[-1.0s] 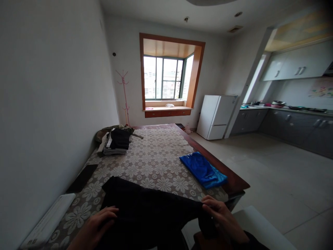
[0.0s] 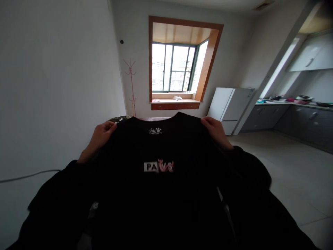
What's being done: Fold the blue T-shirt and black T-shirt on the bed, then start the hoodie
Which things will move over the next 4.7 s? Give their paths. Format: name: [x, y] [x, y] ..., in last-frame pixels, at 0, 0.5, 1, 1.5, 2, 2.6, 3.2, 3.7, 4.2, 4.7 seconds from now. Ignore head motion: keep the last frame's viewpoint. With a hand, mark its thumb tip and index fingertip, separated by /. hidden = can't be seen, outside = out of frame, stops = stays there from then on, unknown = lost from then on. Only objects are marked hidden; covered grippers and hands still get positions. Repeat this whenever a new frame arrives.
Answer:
black printed T-shirt: [159, 194] [153, 182] [153, 185] [154, 181] stops
left hand: [115, 125]/[116, 128] [128, 163]/[128, 158] [128, 147]/[125, 149] [132, 143]/[129, 144] [131, 144]/[132, 143] [127, 148]/[129, 147] [128, 147]/[129, 147] [127, 146]/[128, 146] [136, 157]/[133, 150] [128, 177]/[130, 169]
right hand: [200, 119]/[199, 124] [175, 159]/[174, 154] [174, 144]/[175, 144] [175, 142]/[175, 141] [176, 143]/[175, 141] [178, 145]/[173, 143] [176, 145]/[175, 144] [176, 143]/[176, 143] [173, 154]/[173, 148] [180, 169]/[180, 166]

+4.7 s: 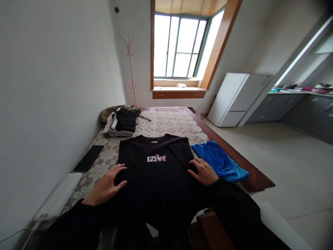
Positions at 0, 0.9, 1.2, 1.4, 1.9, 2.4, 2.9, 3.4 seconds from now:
left hand: [126, 180]/[129, 168] [136, 166]/[132, 167] [141, 155]/[138, 153] [138, 151]/[138, 152] [136, 151]/[136, 146] [140, 150]/[132, 143] [140, 150]/[127, 142] [140, 149]/[129, 141]
right hand: [187, 169]/[187, 164] [172, 152]/[175, 152] [173, 146]/[174, 148] [176, 142]/[174, 146] [173, 148]/[173, 141] [170, 148]/[174, 140] [170, 146]/[178, 139] [170, 146]/[177, 139]

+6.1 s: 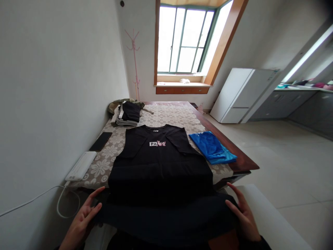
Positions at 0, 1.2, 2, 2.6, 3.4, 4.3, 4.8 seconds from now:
black printed T-shirt: [160, 177] hidden [159, 154] [159, 153] [158, 151] stops

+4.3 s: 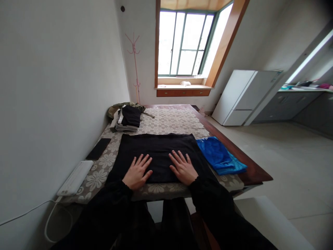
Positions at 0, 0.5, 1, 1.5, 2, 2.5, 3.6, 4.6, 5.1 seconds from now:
black printed T-shirt: [159, 158] [159, 158] [159, 158] [160, 158] [163, 170] [160, 163] [158, 165] stops
left hand: [151, 172]/[152, 158] [131, 187]/[135, 170] [109, 188]/[117, 181] [107, 181]/[110, 179] [90, 175]/[92, 171] [120, 147]/[122, 148] [157, 160]/[158, 150] [129, 156]/[128, 149] [121, 163]/[114, 157]
right hand: [171, 167]/[169, 155] [194, 185]/[192, 167] [216, 185]/[209, 177] [219, 177]/[215, 175] [237, 172]/[232, 170] [200, 148]/[197, 148] [162, 159]/[162, 150] [185, 157]/[188, 149] [185, 157]/[188, 150]

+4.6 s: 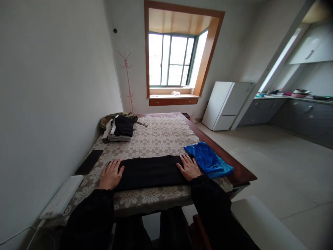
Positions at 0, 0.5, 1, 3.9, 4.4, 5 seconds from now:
black printed T-shirt: [151, 172] [151, 172] [151, 172] hidden [150, 179] [166, 182]
left hand: [122, 167]/[121, 160] [114, 174]/[106, 169] [113, 170]/[109, 164] unknown

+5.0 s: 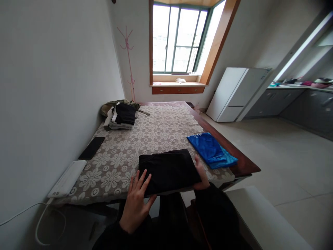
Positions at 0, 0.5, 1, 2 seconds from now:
black printed T-shirt: [168, 171] [164, 169] [162, 170] [158, 198]
left hand: [151, 192]/[152, 174] [144, 190]/[153, 174] [140, 177]/[140, 167] [133, 191]/[133, 171]
right hand: [185, 161]/[179, 166] [179, 160]/[176, 148] [181, 163]/[182, 153] [189, 190]/[173, 196]

